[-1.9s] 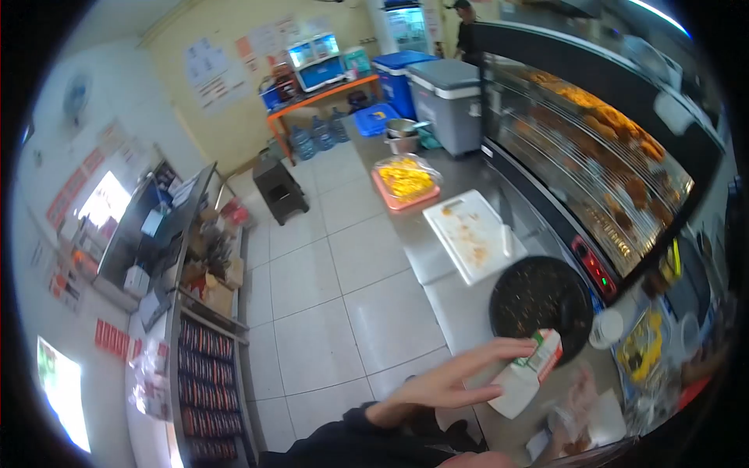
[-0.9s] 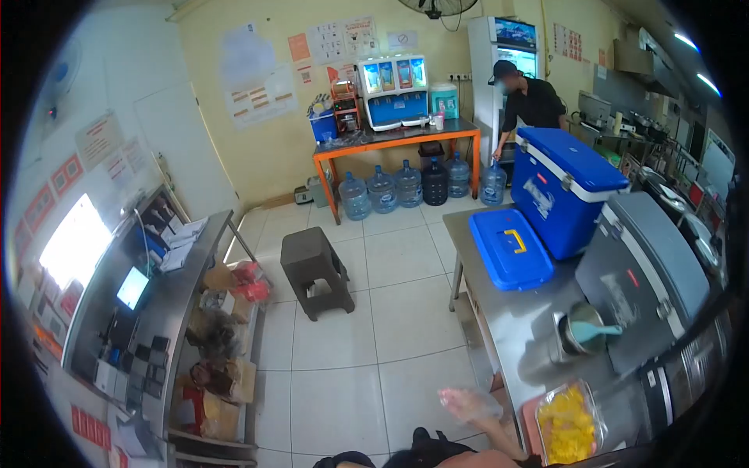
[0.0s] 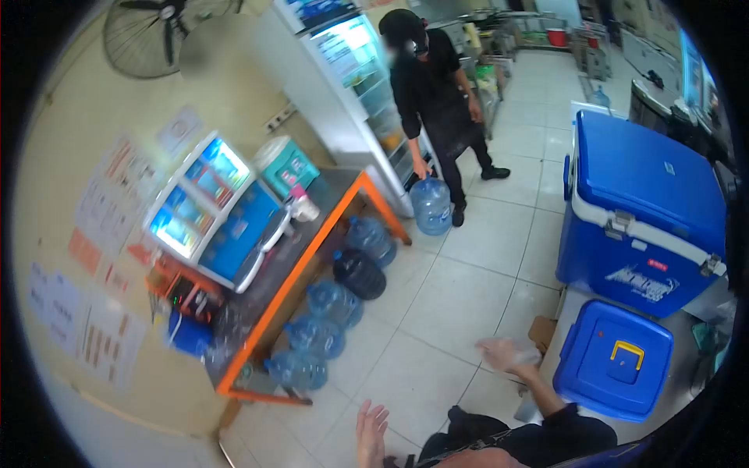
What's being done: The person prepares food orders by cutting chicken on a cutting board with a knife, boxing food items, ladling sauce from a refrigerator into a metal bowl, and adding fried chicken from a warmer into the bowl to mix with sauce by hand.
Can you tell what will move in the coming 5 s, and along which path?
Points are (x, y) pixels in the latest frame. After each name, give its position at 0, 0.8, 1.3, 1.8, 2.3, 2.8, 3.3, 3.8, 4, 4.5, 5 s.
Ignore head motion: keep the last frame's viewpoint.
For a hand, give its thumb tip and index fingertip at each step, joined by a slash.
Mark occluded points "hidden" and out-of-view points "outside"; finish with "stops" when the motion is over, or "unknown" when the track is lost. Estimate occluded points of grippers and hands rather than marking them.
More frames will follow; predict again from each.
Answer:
left hand: (369, 414)/(363, 404) (463, 144)/(458, 146) (495, 78)/(491, 82) (567, 53)/(567, 57) (604, 50)/(605, 52) (629, 54)/(631, 56) (631, 46)/(633, 48) (632, 42)/(633, 42) (627, 41)/(629, 41) (621, 31)/(622, 31) (608, 26)/(608, 27)
right hand: (482, 357)/(477, 349) (536, 263)/(537, 267) (527, 117)/(527, 117) (592, 91)/(593, 92) (625, 113)/(626, 117) (655, 107)/(656, 110) (652, 67)/(653, 66) (656, 76)/(656, 78) (650, 64)/(650, 65) (640, 58)/(640, 59) (626, 40)/(625, 41)

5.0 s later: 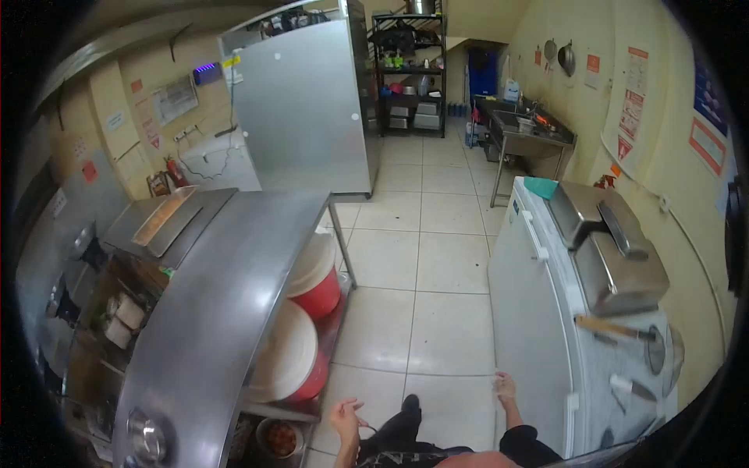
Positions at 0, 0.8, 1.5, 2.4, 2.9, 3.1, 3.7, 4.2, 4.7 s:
left hand: (350, 405)/(353, 394) (386, 171)/(393, 172) (393, 104)/(396, 106) (368, 94)/(366, 95) (349, 91)/(348, 92) (345, 89)/(344, 90) (344, 89)/(344, 89) (361, 64)/(362, 61) (364, 66)/(365, 64)
right hand: (496, 388)/(494, 382) (456, 173)/(456, 173) (447, 149)/(448, 150) (379, 82)/(378, 84) (372, 67)/(373, 68) stops

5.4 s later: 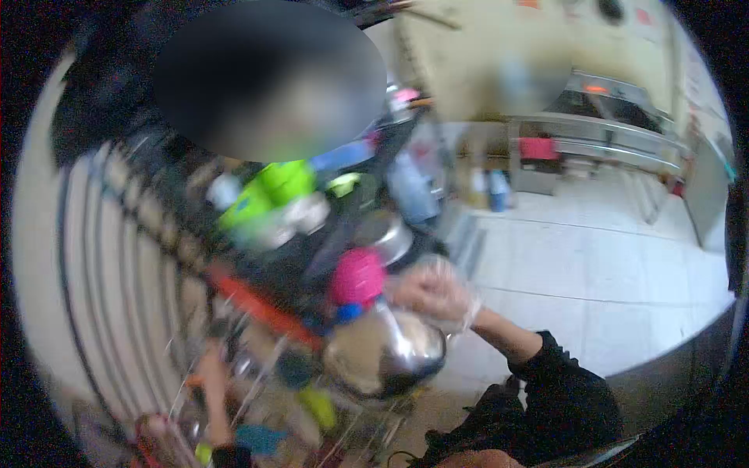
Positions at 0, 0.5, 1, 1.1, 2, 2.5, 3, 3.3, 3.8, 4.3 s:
small steel bowl: (384, 351) (638, 238) (670, 315) (672, 328) hidden hidden hidden hidden hidden hidden
left hand: (223, 363)/(215, 346) (494, 207)/(483, 188) (706, 128)/(709, 123) unknown
right hand: (399, 297)/(391, 298) (649, 221)/(646, 235) (684, 308)/(681, 313) (690, 317)/(686, 323) unknown

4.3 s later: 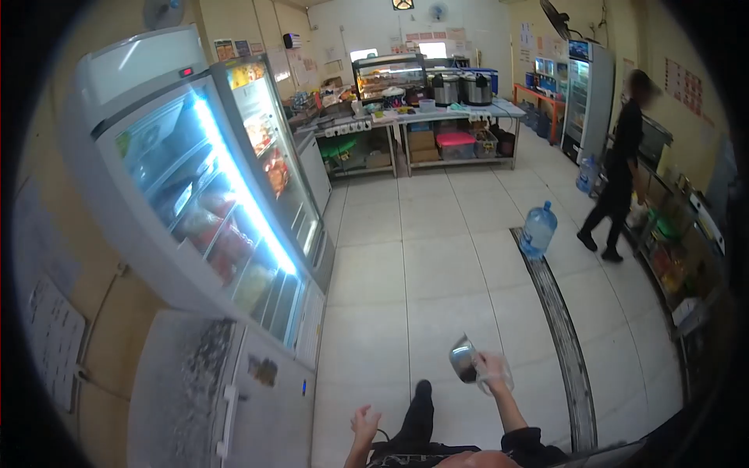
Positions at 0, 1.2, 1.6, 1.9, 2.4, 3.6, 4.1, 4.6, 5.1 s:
small steel bowl: (465, 359) (451, 150) (479, 110) stops
white wrapping paper sheet: hidden (460, 112) (460, 112) (460, 112) (460, 112) (458, 111) (457, 96) (450, 92) (469, 89)
left hand: (382, 413)/(369, 405) (415, 137)/(412, 137) (440, 114)/(439, 113) (455, 109)/(456, 107) (458, 112)/(459, 110) (457, 108)/(457, 108) (452, 90)/(451, 91) (444, 86)/(445, 87) (471, 87)/(471, 88)
right hand: (480, 358)/(480, 362) (455, 142)/(456, 144) (475, 108)/(476, 109) (474, 106)/(474, 105) (465, 111)/(465, 110) (464, 109)/(464, 107) (472, 104)/(472, 105) (473, 91)/(474, 90) (474, 83)/(473, 82)

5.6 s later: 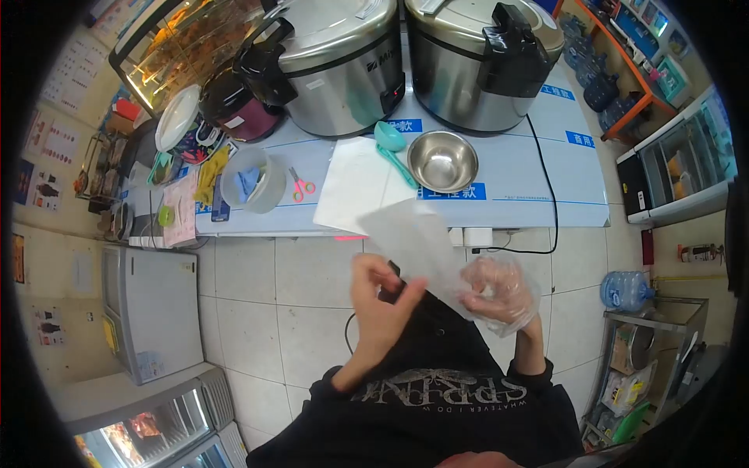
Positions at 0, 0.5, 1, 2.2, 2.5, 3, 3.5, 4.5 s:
small steel bowl: (442, 161) (442, 161) (442, 161) (442, 161) (442, 161) (442, 161) (442, 161) (589, 225)
teal plastic rice scoop: (392, 147) (392, 147) (392, 147) (392, 147) (392, 147) (392, 147) (385, 117) (479, 154)
white wrapping paper sheet: (421, 248) (437, 267) (433, 255) (399, 242) (288, 242) (300, 216) (307, 242) (468, 289)
second white wrapping paper sheet: hidden hidden hidden (404, 258) (376, 194) (355, 174) (365, 188) (365, 188)
left hand: (416, 273)/(390, 265) (439, 258)/(411, 233) (445, 259)/(440, 258) (381, 252)/(387, 245) (229, 224)/(231, 220) (333, 214)/(331, 180) (342, 221)/(354, 193) (508, 200)/(514, 191)
right hand: (459, 299)/(474, 295) (454, 318)/(467, 315) (447, 322)/(451, 315) (426, 246)/(422, 249) (397, 170)/(397, 162) (367, 164)/(366, 158) (392, 156)/(398, 140) (593, 244)/(595, 240)

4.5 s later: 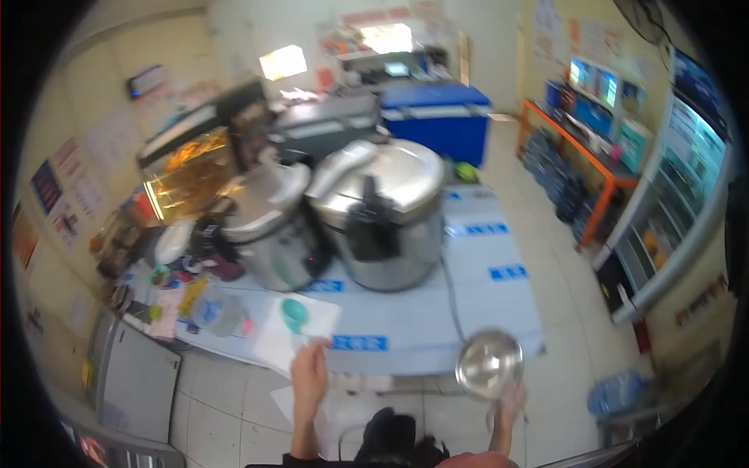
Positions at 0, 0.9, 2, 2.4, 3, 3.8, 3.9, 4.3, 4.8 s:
small steel bowl: (489, 364) hidden hidden (526, 80) hidden hidden hidden hidden hidden
white wrapping paper sheet: (307, 412) (611, 205) (566, 115) (521, 100) (466, 95) (379, 83) (374, 84) (346, 97) (338, 98)
left hand: (324, 351)/(330, 345) (623, 217)/(622, 215) (546, 106)/(546, 104) (516, 99)/(504, 102) (452, 96)/(450, 97) (385, 82)/(381, 85) (378, 81)/(374, 84) (356, 94)/(353, 99) (347, 92)/(345, 95)
right hand: (504, 381)/(512, 375) (636, 291)/(634, 293) (576, 114)/(574, 117) (528, 96)/(525, 97) (467, 86)/(465, 87) (383, 74)/(373, 77) (371, 79)/(361, 82) (341, 95)/(337, 98) (328, 100)/(326, 103)

